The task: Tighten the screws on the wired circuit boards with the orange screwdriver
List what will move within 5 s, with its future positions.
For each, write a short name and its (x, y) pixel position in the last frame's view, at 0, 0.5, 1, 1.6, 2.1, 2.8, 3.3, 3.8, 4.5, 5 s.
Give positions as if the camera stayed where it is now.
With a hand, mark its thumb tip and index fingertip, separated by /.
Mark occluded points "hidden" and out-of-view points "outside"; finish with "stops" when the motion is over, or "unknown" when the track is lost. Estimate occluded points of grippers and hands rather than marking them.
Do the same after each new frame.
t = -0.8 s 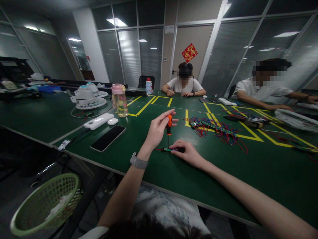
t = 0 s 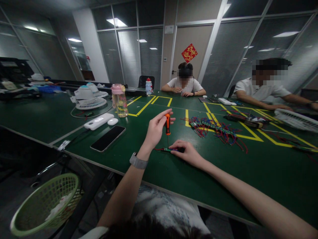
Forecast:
left hand: (167, 116)/(173, 110) (171, 118)/(173, 112) (174, 120)/(175, 114) (171, 117)/(176, 112) (174, 120)/(175, 115) (170, 119)/(174, 112) (172, 121)/(171, 114) (173, 121)/(174, 115) (171, 120)/(171, 114) (171, 120)/(172, 115)

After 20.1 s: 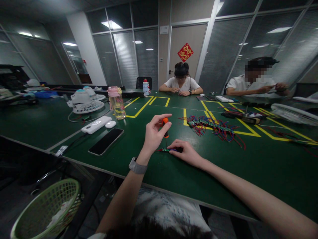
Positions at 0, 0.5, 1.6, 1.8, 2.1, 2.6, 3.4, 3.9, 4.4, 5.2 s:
orange and black screwdriver: (166, 129) (165, 129) (165, 129) (164, 128) (160, 127) (153, 146) (151, 143) (145, 136) stops
small wired circuit board: (165, 150) (166, 151) (165, 150) (165, 150) (165, 150) (166, 151) (167, 147) (167, 148) (213, 148) (215, 149)
left hand: (171, 123)/(171, 115) (167, 120)/(170, 114) (170, 122)/(169, 114) (169, 121)/(166, 113) (160, 117)/(158, 110) (165, 153)/(167, 147) (163, 145)/(167, 138) (156, 129)/(159, 127) stops
right hand: (170, 152)/(167, 150) (170, 152)/(167, 150) (170, 152)/(166, 153) (170, 153)/(165, 153) (170, 152)/(166, 153) (169, 152)/(168, 154) (171, 146)/(169, 147) (169, 148)/(169, 149) (218, 147)/(217, 148) (219, 150)/(218, 152)

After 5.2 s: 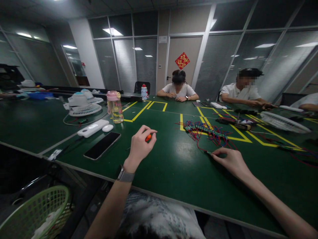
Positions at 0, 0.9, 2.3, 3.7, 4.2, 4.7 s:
orange and black screwdriver: (145, 140) (146, 141) (147, 142) (147, 142) (157, 133) (160, 137)
small wired circuit board: (209, 154) (247, 135) hidden hidden hidden hidden
small wired circuit board: hidden hidden hidden (180, 139) (165, 162) (165, 162)
left hand: (154, 134)/(157, 133) (155, 135)/(157, 134) (157, 136)/(159, 136) (158, 137)/(160, 137) (156, 122)/(160, 120) (161, 128)/(164, 127)
right hand: (213, 155)/(212, 157) (246, 138)/(248, 138) (241, 134)/(238, 135) (181, 141)/(179, 139) (169, 164)/(164, 163) (168, 164)/(165, 163)

